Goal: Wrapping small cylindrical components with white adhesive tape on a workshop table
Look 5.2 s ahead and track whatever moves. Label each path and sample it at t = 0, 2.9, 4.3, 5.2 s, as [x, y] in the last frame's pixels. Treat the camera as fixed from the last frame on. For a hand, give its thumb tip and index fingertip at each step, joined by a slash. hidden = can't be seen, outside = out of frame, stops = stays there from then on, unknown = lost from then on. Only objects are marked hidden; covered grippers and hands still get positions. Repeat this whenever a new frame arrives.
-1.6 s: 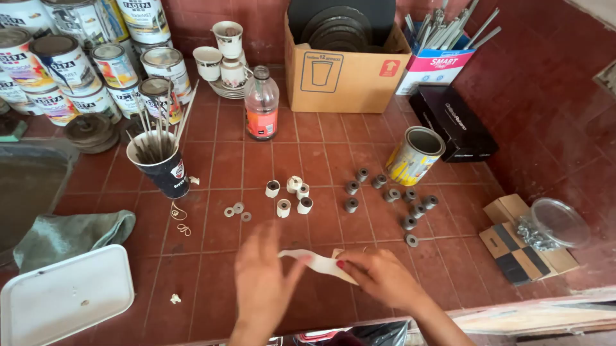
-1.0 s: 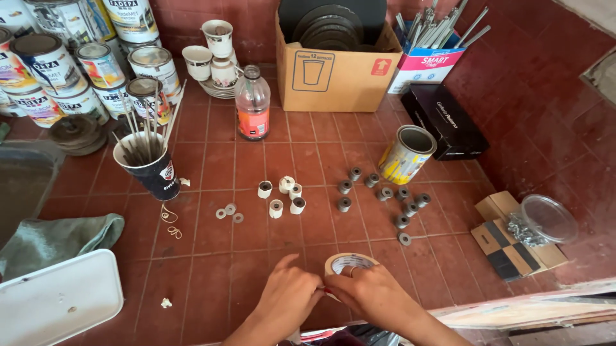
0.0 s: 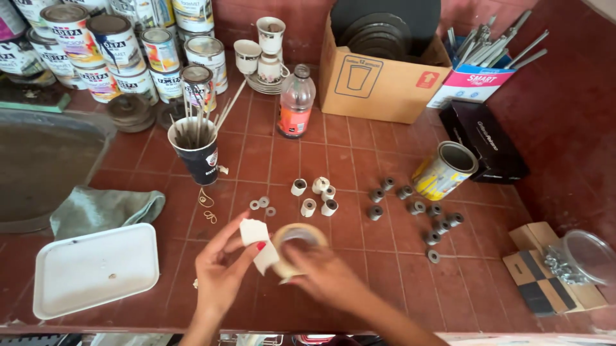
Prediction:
masking tape roll: [299, 250] [257, 252] stops
strip of white tape: [259, 244] [344, 287] [316, 290] [337, 251]
cylindrical stack of metal washers: [375, 212] [375, 212] [371, 215] [365, 247]
left hand: [260, 246]/[245, 214] [331, 292]/[333, 287] [309, 293]/[309, 289] [326, 257]/[328, 253]
right hand: [290, 282]/[288, 248] [454, 308]/[468, 311] [367, 215]/[376, 210] [358, 256]/[361, 237]

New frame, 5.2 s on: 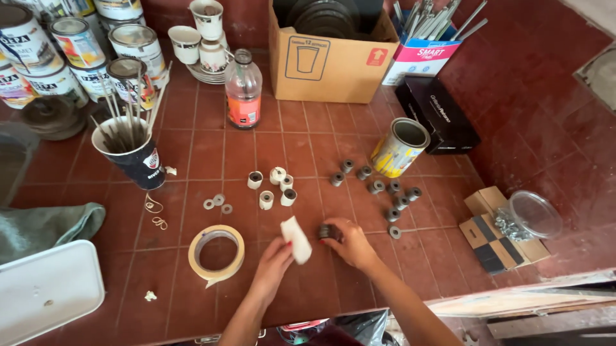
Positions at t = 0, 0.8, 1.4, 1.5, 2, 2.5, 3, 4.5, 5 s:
strip of white tape: [295, 240] [312, 241] [307, 251] [308, 251] [315, 262] [324, 267] [324, 267] [324, 267] [329, 263]
cylindrical stack of metal washers: [327, 232] [335, 228] [318, 237] [318, 236] [327, 228] [325, 250] [331, 263] [324, 263] [325, 262]
left hand: [291, 247]/[293, 242] [306, 240]/[292, 226] [309, 259]/[303, 246] [306, 267]/[309, 251] [333, 288]/[311, 252] [314, 242]/[328, 244] [299, 249]/[301, 233] [320, 276]/[322, 252] [320, 274]/[323, 248]
right hand: [323, 240]/[324, 222] [334, 236]/[338, 222] [316, 245]/[316, 230] [316, 244]/[316, 230] [324, 234]/[331, 222] [327, 259]/[328, 243] [324, 269]/[335, 265] [332, 276]/[328, 255] [330, 275]/[327, 251]

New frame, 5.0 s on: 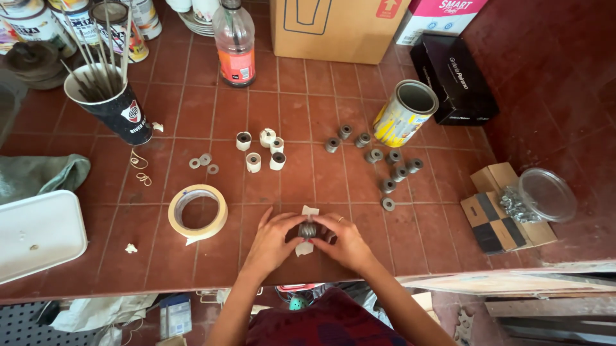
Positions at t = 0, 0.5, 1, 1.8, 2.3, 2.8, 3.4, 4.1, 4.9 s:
strip of white tape: [307, 231] [309, 229] [301, 231] [314, 224] [313, 225] [311, 225] [307, 226] [301, 225] [294, 225]
left hand: [302, 241]/[307, 216] [298, 236]/[297, 195] [293, 240]/[284, 224] [307, 241]/[303, 219] [307, 242]/[302, 220] [306, 243]/[303, 221] [304, 241]/[302, 219] [297, 243]/[295, 205] [300, 241]/[288, 207]
right hand: [312, 243]/[309, 218] [320, 235]/[308, 220] [316, 239]/[308, 222] [317, 240]/[315, 219] [321, 225]/[326, 214] [320, 226]/[327, 209] [307, 233]/[332, 209] [308, 242]/[315, 220] [307, 227]/[307, 216]

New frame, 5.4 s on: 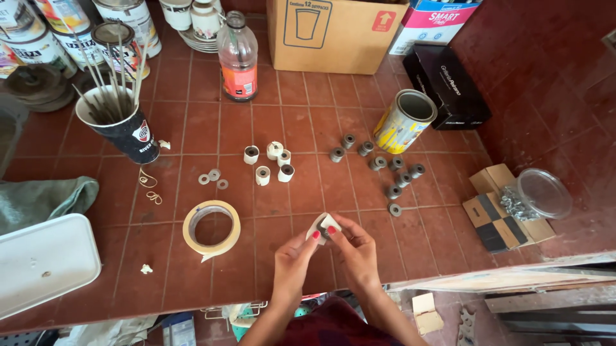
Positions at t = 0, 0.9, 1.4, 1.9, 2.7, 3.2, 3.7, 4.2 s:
strip of white tape: [322, 228] [331, 232] [327, 236] [315, 235] [260, 232] [248, 240] [245, 244] [255, 233]
cylindrical stack of metal washers: [322, 231] [331, 232] [327, 236] [315, 235] [260, 231] [248, 240] [245, 244] [255, 233]
left hand: [318, 235]/[322, 225] [313, 233]/[324, 221] [308, 236]/[320, 225] [321, 245]/[321, 231] [269, 244]/[269, 221] [252, 253]/[247, 228] [244, 259]/[248, 228] [256, 243]/[256, 223]
right hand: [332, 231]/[332, 217] [327, 242]/[336, 226] [325, 241]/[331, 231] [314, 244]/[326, 236] [265, 254]/[282, 234] [248, 255]/[255, 226] [242, 259]/[251, 243] [261, 241]/[258, 225]

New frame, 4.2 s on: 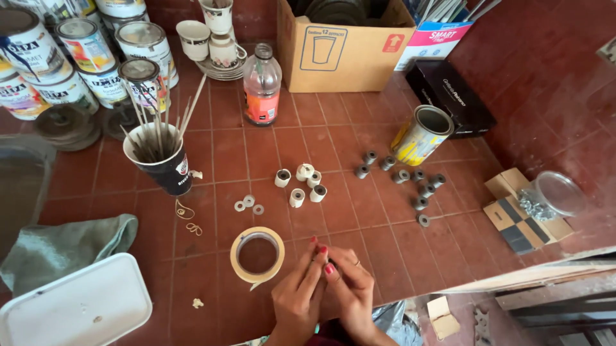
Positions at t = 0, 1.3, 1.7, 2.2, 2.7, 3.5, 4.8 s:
masking tape roll: [257, 255] [257, 255] [257, 255] [257, 255] [257, 255] [262, 254] [398, 254]
strip of white tape: [324, 260] [353, 246] [355, 255] [343, 250] [311, 211] stops
cylindrical stack of metal washers: [324, 260] [353, 246] [355, 255] [345, 250] [311, 210] stops
left hand: [325, 270]/[323, 251] [363, 257]/[318, 218] [363, 262]/[357, 244] [326, 253]/[338, 256] [307, 274]/[287, 254] [261, 286]/[258, 285] [358, 285]/[358, 281]
right hand: [329, 267]/[322, 251] [392, 217]/[359, 214] [361, 266]/[360, 244] [338, 268]/[334, 241] [302, 220]/[315, 182] [287, 272]/[274, 270] [391, 264]/[387, 262]

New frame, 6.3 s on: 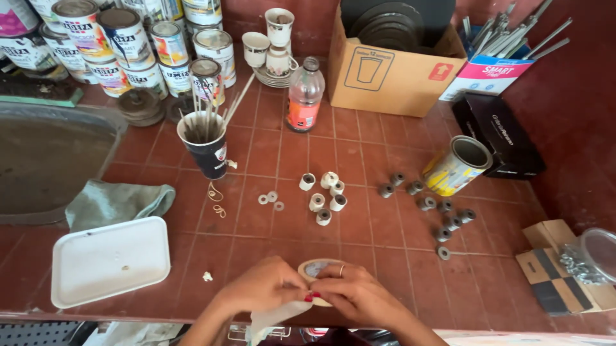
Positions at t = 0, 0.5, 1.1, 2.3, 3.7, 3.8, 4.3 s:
masking tape roll: [322, 281] [300, 241] [287, 231] [291, 234] stops
strip of white tape: [276, 316] [239, 271] [262, 213] [375, 244] [330, 255] [332, 257] [329, 261]
left hand: [310, 297]/[302, 303] [261, 240]/[267, 252] [252, 221]/[266, 206] [339, 248]/[359, 245] [322, 260]/[325, 254] [322, 262]/[324, 257] [319, 266]/[321, 260]
right hand: [319, 291]/[310, 291] [312, 246]/[305, 240] [277, 257]/[277, 237] [385, 242]/[384, 245] [388, 187]/[392, 195] [385, 187]/[393, 194] [375, 197]/[380, 191]

